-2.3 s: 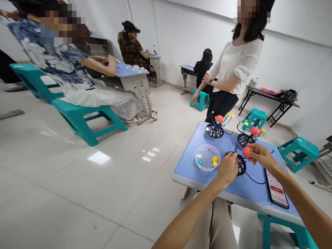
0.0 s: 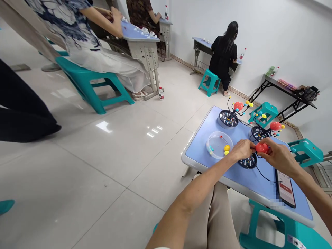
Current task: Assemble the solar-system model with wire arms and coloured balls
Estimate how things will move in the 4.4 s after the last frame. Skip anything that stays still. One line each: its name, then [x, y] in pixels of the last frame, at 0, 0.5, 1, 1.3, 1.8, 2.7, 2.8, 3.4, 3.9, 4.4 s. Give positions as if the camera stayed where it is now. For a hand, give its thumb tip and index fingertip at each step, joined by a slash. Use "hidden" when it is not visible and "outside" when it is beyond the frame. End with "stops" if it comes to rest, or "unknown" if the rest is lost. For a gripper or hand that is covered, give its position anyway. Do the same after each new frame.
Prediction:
yellow ringed planet ball: [227, 148] [227, 148] [227, 148] [227, 148] [227, 148] [227, 148] [230, 149] [272, 164] [313, 203] [304, 179]
left hand: [255, 151]/[259, 154] [255, 152]/[258, 154] [254, 154]/[257, 156] [253, 153]/[257, 155] [253, 154]/[257, 153] [220, 142]/[221, 144] [221, 143]/[222, 146] [269, 168]/[271, 155] [300, 207]/[315, 197] [253, 177]/[256, 169]
right hand: [259, 150]/[260, 147] [260, 151]/[260, 147] [258, 152]/[256, 145] [256, 150]/[258, 147] [254, 154]/[258, 144] [231, 148]/[227, 148] [229, 148]/[225, 148] [280, 167]/[266, 164] [331, 210]/[305, 202] [311, 180]/[295, 172]

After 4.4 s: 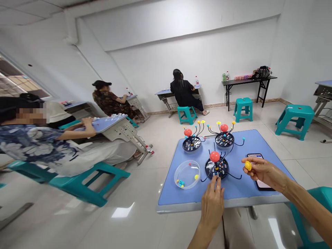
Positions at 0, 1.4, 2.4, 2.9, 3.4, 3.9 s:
black round model base with wire arms: [217, 169] [215, 176] stops
yellow ringed planet ball: [248, 165] [243, 151] [239, 152] stops
left hand: [220, 188]/[221, 178] [240, 158]/[238, 149] [240, 155]/[244, 157] [241, 155]/[244, 157] [239, 160]/[244, 160] [238, 160]/[243, 159]
right hand: [250, 164]/[243, 162] [243, 151]/[240, 149] [238, 154]/[235, 150] [240, 153]/[235, 152] unknown

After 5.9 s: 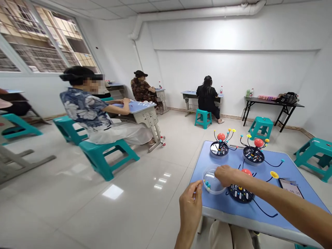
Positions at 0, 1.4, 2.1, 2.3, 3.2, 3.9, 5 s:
left hand: [201, 183]/[204, 181] [247, 160]/[248, 162] [249, 160]/[248, 164] [249, 159]/[247, 163] [245, 161]/[245, 163] [244, 164]/[245, 163] [205, 183]/[205, 173]
right hand: [224, 181]/[221, 180] [248, 156]/[244, 158] [246, 157]/[243, 160] [247, 157]/[245, 162] [246, 158]/[245, 161] [246, 155]/[249, 158] unknown

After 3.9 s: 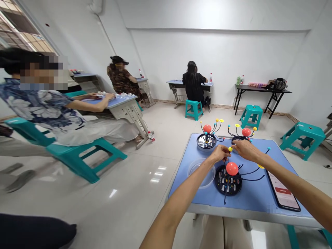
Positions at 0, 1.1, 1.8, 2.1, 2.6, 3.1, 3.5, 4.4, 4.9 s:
left hand: [231, 156]/[232, 154] [188, 181]/[190, 169] [223, 163]/[226, 158] [225, 163]/[229, 158] [227, 161]/[230, 161] [230, 160]/[232, 162] [231, 160]/[233, 161] [229, 160]/[232, 164] [228, 161]/[233, 162]

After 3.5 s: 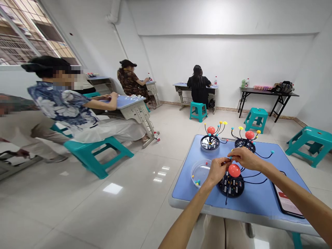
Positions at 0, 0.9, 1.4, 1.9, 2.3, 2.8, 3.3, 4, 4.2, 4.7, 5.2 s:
left hand: [233, 161]/[236, 163] [232, 162]/[234, 166] [231, 162]/[236, 164] [232, 162]/[234, 167] [231, 162]/[234, 167] [229, 163]/[233, 170] [227, 164]/[233, 169] [195, 168]/[201, 166] [189, 180]/[195, 174] [192, 187]/[195, 179] [229, 212]/[233, 205]
right hand: [234, 157]/[227, 160] [234, 157]/[230, 161] [234, 158]/[229, 159] [234, 157]/[232, 165] [233, 158]/[235, 165] [232, 158]/[234, 165] [228, 158]/[236, 164] [209, 164]/[210, 168] [200, 180]/[199, 179] [211, 165]/[207, 169] [242, 202]/[237, 200]

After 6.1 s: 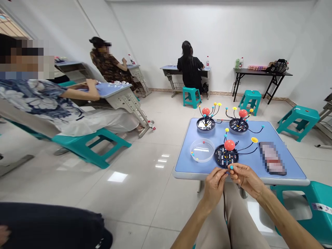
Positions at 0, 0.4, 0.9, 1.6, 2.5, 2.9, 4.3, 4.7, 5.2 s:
left hand: [225, 174]/[230, 172] [226, 174]/[231, 172] [224, 174]/[228, 181] [224, 174]/[231, 179] [224, 174]/[227, 182] [225, 174]/[230, 172] [232, 199]/[236, 191] [254, 170]/[253, 157] [256, 152]/[257, 146]
right hand: [233, 167]/[229, 168] [233, 167]/[230, 166] [228, 171]/[224, 172] [228, 170]/[223, 171] [236, 172]/[229, 178] [229, 167]/[222, 163] [225, 131]/[220, 131] [270, 140]/[265, 142] [268, 145]/[262, 145]

